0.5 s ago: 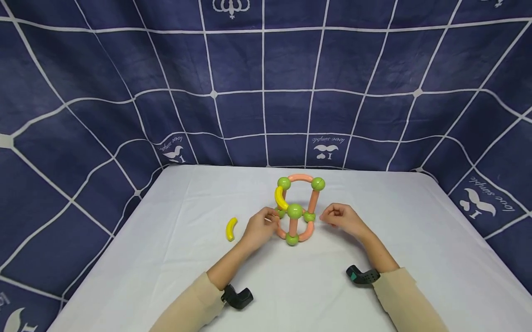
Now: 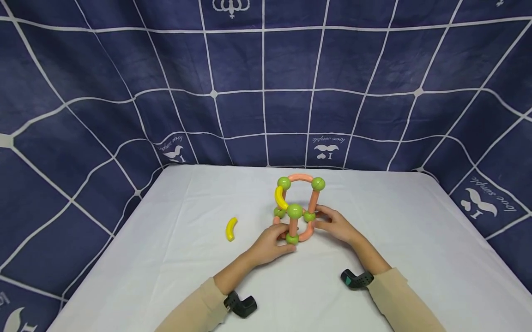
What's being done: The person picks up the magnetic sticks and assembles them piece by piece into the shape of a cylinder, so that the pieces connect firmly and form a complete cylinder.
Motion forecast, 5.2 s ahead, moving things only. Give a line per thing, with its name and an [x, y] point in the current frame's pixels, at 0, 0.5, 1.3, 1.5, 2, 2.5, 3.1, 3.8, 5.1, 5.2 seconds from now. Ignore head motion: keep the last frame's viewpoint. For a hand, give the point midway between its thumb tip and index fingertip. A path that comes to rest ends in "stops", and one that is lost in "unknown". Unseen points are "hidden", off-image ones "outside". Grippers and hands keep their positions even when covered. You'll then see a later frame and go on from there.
left hand: [295, 242] [287, 231] [269, 220] [267, 219] [268, 214] [272, 211] [277, 208] [275, 208] [225, 231] [225, 232]
right hand: [310, 216] [311, 220] [304, 230] [300, 233] [293, 231] [293, 230] [290, 237] [285, 240] stops

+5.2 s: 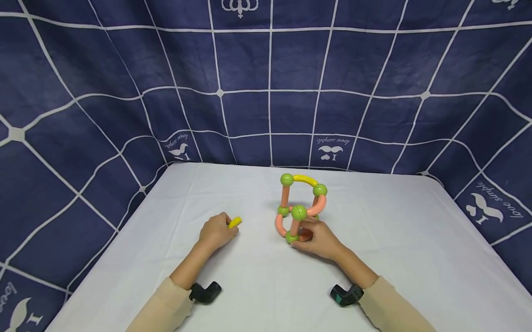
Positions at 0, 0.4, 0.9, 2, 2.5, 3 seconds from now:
yellow curved magnetic stick: [232, 225] [238, 219] [251, 213] [275, 193] [280, 194] [283, 195]
left hand: [228, 230] [236, 223] [249, 215] [276, 193] [281, 191] [284, 193]

